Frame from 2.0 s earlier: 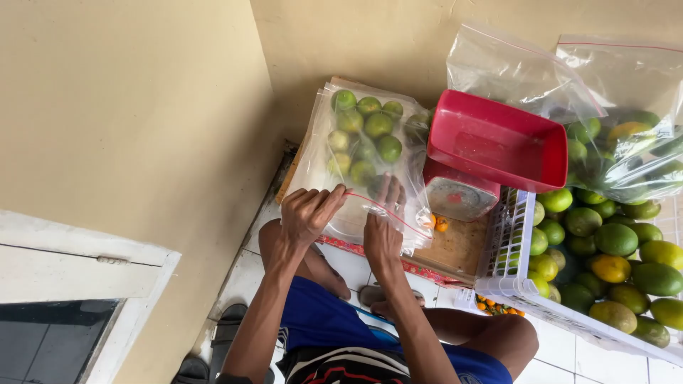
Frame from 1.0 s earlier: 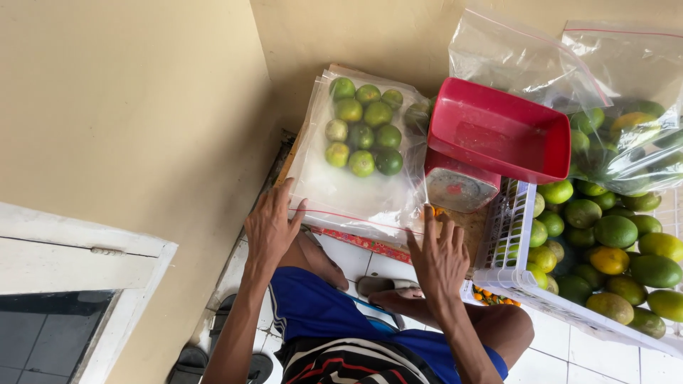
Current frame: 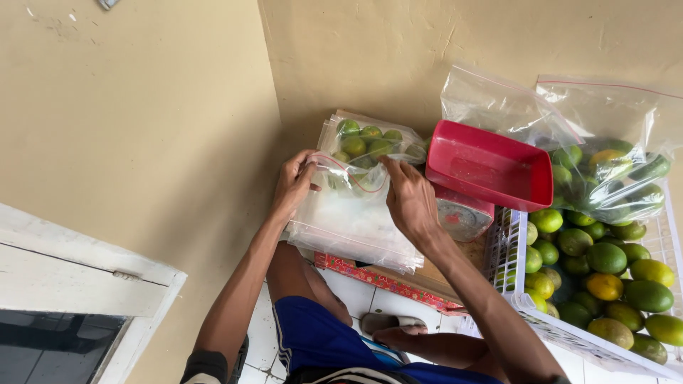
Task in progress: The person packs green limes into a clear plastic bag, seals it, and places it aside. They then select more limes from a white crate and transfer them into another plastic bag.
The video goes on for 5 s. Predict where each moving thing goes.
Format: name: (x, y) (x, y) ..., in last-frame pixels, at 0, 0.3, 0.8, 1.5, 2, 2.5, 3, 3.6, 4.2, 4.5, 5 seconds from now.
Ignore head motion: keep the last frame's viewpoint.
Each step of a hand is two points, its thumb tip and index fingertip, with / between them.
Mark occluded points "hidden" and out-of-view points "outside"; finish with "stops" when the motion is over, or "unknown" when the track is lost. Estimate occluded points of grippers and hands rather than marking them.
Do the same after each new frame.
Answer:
clear zip bag of green limes: (363, 158) (354, 145) (373, 103) (372, 172) (394, 204) (397, 199) (398, 196) (388, 209) (396, 207) (397, 195) (395, 201)
left hand: (314, 162)/(321, 153) (304, 123)/(315, 116) (293, 43)/(303, 31) (268, 53)/(289, 39) (313, 111)/(330, 118) (327, 116)/(334, 118) (333, 115)/(334, 114) (360, 117)/(360, 114) (370, 104)/(374, 98) (366, 85)/(368, 82) (365, 100)/(367, 98)
right hand: (397, 179)/(379, 161) (410, 126)/(390, 112) (473, 47)/(448, 37) (520, 108)/(487, 109) (508, 192)/(485, 197) (501, 192)/(492, 192) (507, 184)/(505, 195) (404, 198)/(445, 132) (410, 147)/(433, 168) (413, 121)/(447, 143) (405, 130)/(427, 145)

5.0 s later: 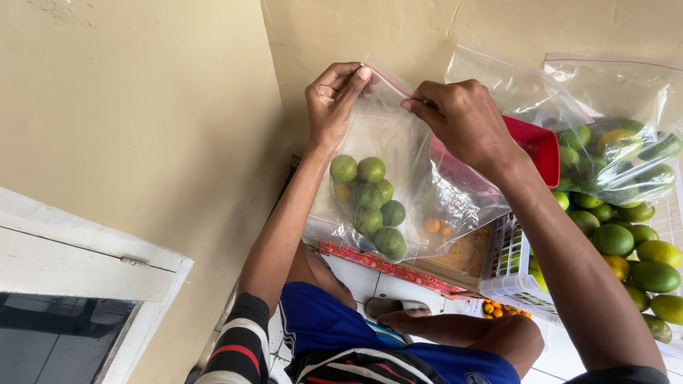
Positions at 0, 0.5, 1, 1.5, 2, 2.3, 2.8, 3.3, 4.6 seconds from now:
left hand: (366, 73)/(367, 71) (375, 73)/(378, 67) (393, 69)/(394, 64) (393, 67)/(397, 62) (390, 68)/(395, 68) (392, 69)/(397, 70) (393, 68)/(396, 72) (396, 65)/(398, 69) (402, 66)/(405, 63)
right hand: (406, 104)/(429, 119) (417, 104)/(421, 119) (408, 80)/(410, 74) (412, 74)/(411, 75) (404, 71)/(409, 76) (403, 74)/(409, 70) (402, 72)/(408, 71) (405, 72)/(407, 69) (418, 80)/(421, 81)

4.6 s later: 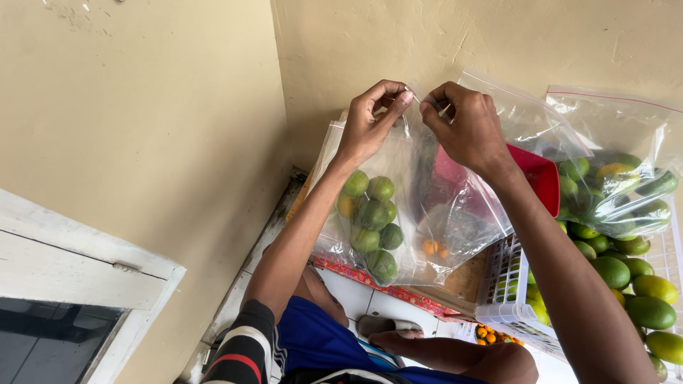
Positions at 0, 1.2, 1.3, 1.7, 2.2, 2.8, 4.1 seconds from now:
left hand: (410, 95)/(413, 92) (412, 101)/(412, 104) (413, 103)/(412, 105) (412, 102)/(410, 105) (413, 104)/(410, 108) (415, 102)/(414, 105) (417, 100)/(416, 104)

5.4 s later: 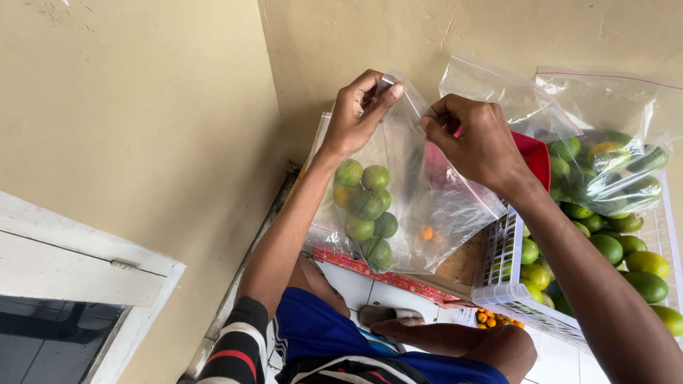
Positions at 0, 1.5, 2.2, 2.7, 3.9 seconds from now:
left hand: (399, 90)/(399, 98) (386, 75)/(389, 82) stops
right hand: (423, 123)/(428, 127) (423, 111)/(431, 115) (426, 116)/(430, 122) (432, 122)/(434, 125) (440, 140)/(441, 139)

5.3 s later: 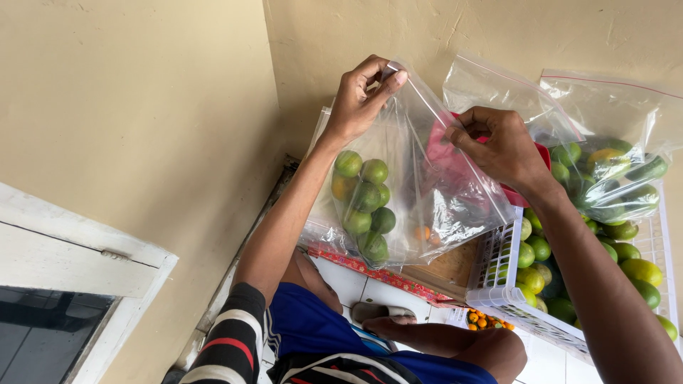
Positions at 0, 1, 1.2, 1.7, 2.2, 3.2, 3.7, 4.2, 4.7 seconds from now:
right hand: (449, 131)/(449, 138) (430, 132)/(435, 127) (431, 117)/(430, 122) (443, 128)/(448, 131) (452, 139)/(455, 145) (460, 146)/(461, 150) (463, 154)/(464, 148) (464, 150)/(463, 152) (469, 155)/(474, 160)

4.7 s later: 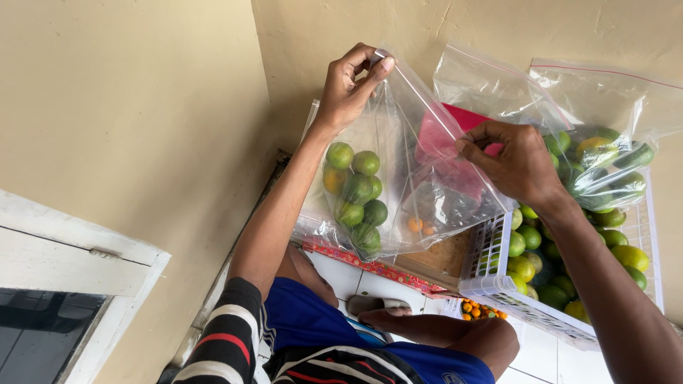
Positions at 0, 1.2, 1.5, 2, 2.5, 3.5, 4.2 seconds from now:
right hand: (459, 145)/(463, 150) (466, 156)/(467, 153) (472, 159)/(470, 156) (476, 165)/(475, 165) (480, 170)/(479, 170) (489, 182)/(491, 178) (494, 187)/(496, 190)

